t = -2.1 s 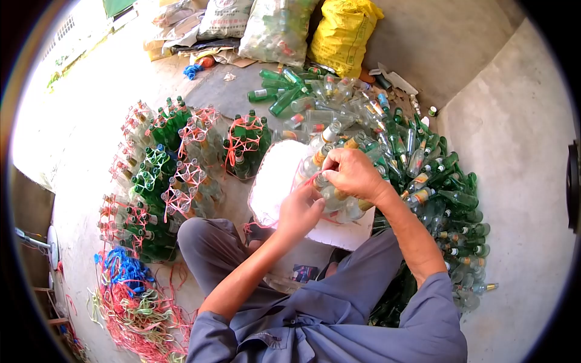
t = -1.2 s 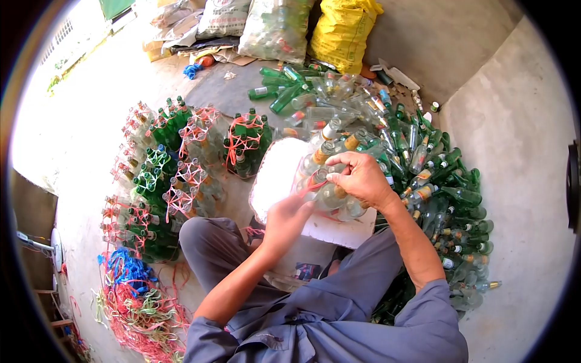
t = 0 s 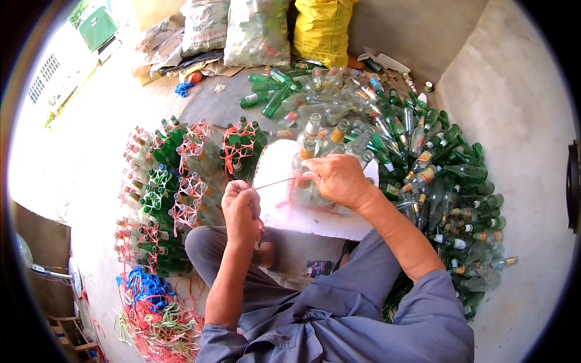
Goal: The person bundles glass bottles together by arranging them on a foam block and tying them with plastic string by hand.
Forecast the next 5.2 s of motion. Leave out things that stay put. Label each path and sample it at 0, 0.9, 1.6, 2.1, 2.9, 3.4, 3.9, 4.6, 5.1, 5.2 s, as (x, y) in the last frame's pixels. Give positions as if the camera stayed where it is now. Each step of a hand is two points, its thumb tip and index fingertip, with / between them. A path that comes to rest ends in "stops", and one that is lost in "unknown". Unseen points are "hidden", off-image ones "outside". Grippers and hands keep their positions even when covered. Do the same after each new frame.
red plastic string: (280, 181) (283, 179) (292, 198) (271, 195) (378, 130) (380, 154) (365, 128) (350, 126) (298, 164) (296, 173)
left hand: (250, 188)/(245, 187) (257, 184)/(249, 182) (288, 218)/(288, 215) (227, 195)/(229, 191) (325, 97)/(322, 101) (356, 118)/(351, 118) (321, 106)/(313, 106) (280, 151)/(280, 160) (286, 222)/(293, 232) (288, 231)/(295, 239)
right hand: (310, 176)/(307, 166) (311, 176)/(311, 170) (299, 211)/(293, 189) (312, 208)/(313, 210) (364, 195)/(352, 201) (375, 193)/(365, 196) (368, 196)/(360, 201) (359, 201)/(352, 203) (303, 211)/(294, 210) (297, 205)/(287, 204)

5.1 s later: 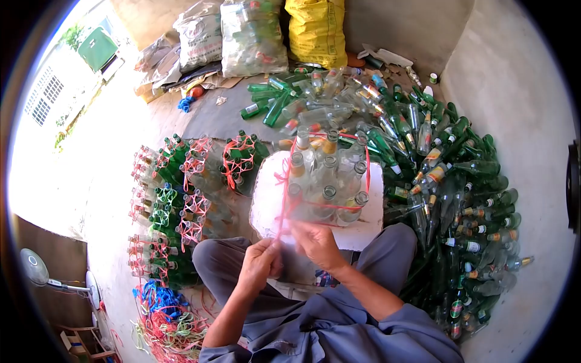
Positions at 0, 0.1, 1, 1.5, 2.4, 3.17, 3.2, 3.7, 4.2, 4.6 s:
red plastic string: (287, 181) (286, 191) (319, 202) (319, 200) (334, 202) (332, 203) (331, 204) (332, 201) (331, 200) (325, 201)
left hand: (277, 241)/(285, 250) (280, 249)/(289, 257) (300, 195)/(295, 183) (300, 196)/(294, 185) (311, 166)/(301, 163) (313, 166)/(302, 165) (313, 167)/(302, 165) (312, 168)/(303, 163) (314, 178)/(304, 168) (311, 185)/(305, 166)
right hand: (294, 229)/(287, 227) (287, 224)/(278, 223) (285, 223)/(280, 226) (282, 235)/(282, 235) (282, 238)/(286, 236) (285, 237)/(295, 247) (285, 237)/(298, 248) (308, 229)/(312, 237) stops

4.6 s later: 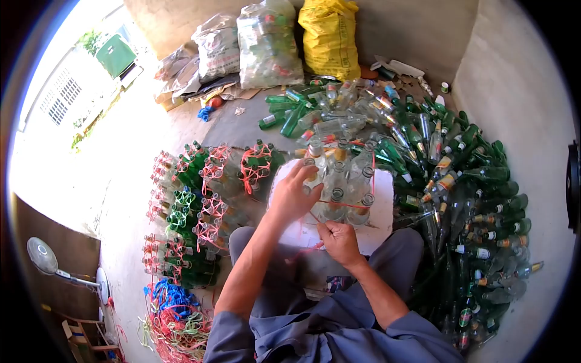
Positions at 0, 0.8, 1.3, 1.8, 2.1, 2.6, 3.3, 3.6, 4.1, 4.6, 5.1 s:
red plastic string: (334, 203) (337, 203) (337, 205) (335, 204) (324, 203) (333, 204) (334, 202) (330, 202) (328, 214) stops
left hand: (320, 187)/(316, 169) (312, 184)/(298, 167) (318, 185)/(303, 172) (318, 183)/(312, 186) (308, 186)/(315, 192) (306, 183)/(312, 190) (310, 185)/(312, 190) stops
right hand: (319, 226)/(324, 237) (312, 237)/(315, 243) (313, 238)/(316, 243) (313, 240)/(314, 245) (311, 240)/(313, 247) (341, 224)/(346, 212) (326, 215)/(337, 203) (323, 201)/(332, 203) (320, 219)/(327, 216) (321, 220)/(327, 215) (322, 217)/(330, 209)

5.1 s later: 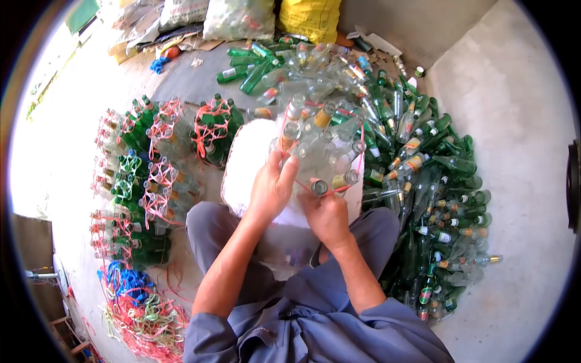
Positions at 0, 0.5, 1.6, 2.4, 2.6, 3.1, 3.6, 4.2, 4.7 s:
red plastic string: (310, 191) (342, 110) (326, 193) (317, 193) (314, 196) (308, 189) (308, 189) (333, 177) (332, 177)
clear glass bottle: hidden hidden hidden hidden hidden hidden hidden (397, 204) (395, 187)
left hand: (293, 160)/(288, 159) (292, 160)/(289, 162) (291, 160)/(290, 165) (290, 158)/(291, 164) (288, 157)/(292, 164) (287, 157)/(294, 165) (288, 157)/(295, 166) (284, 151)/(293, 162) (284, 152)/(291, 163)
right hand: (302, 195)/(311, 186) (353, 128)/(363, 117) (321, 124)/(333, 109) (319, 129)/(337, 119) (317, 151)/(330, 137) (318, 145)/(330, 128) (380, 154)/(389, 137) (348, 276)/(348, 281) (396, 193)/(405, 189)

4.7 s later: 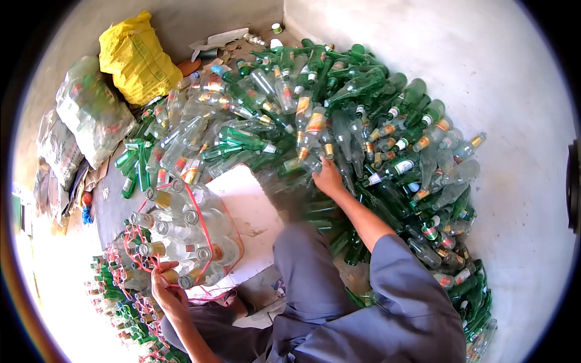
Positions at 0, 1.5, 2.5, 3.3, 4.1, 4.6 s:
red plastic string: (209, 245) (193, 280) stops
bundle of clear glass bottles: (189, 234) (178, 251) stops
clear glass bottle: (313, 163) (221, 207) (146, 266) (142, 261) (150, 240) (150, 258)
right hand: (314, 172)/(322, 158) (247, 241)/(261, 225) (120, 275)/(114, 265) (106, 263)/(110, 250) (110, 229)/(119, 217) (112, 255)/(120, 245)

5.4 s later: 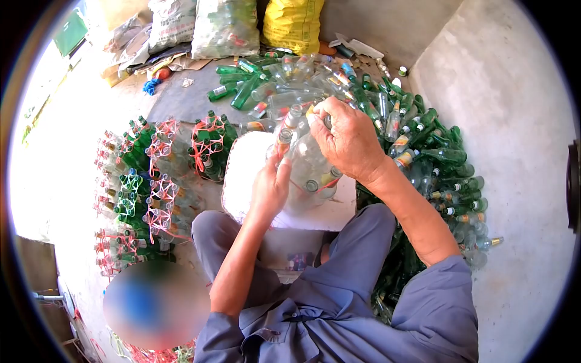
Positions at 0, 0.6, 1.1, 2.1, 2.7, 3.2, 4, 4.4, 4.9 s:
red plastic string: (302, 189) (301, 189) (302, 189) (303, 192) (302, 191) (300, 191) (304, 193) (317, 191) (310, 194)
clear glass bottle: (314, 145) (310, 150) (310, 150) (311, 153) (312, 156) (312, 161) stops
left hand: (286, 160)/(281, 156) (285, 160)/(281, 155) (285, 160)/(281, 159) (287, 163)/(283, 157) (286, 161)/(285, 158) (282, 160)/(283, 159) (282, 157)/(281, 161) (289, 161)/(286, 140) (300, 146)/(302, 139)
right hand: (315, 119)/(320, 115) (313, 125)/(317, 117) (311, 124)/(313, 116) (278, 141)/(288, 104) (271, 147)/(281, 114) (308, 212)/(305, 199) (280, 208)/(277, 224) (277, 215)/(281, 227) (276, 219)/(275, 223)

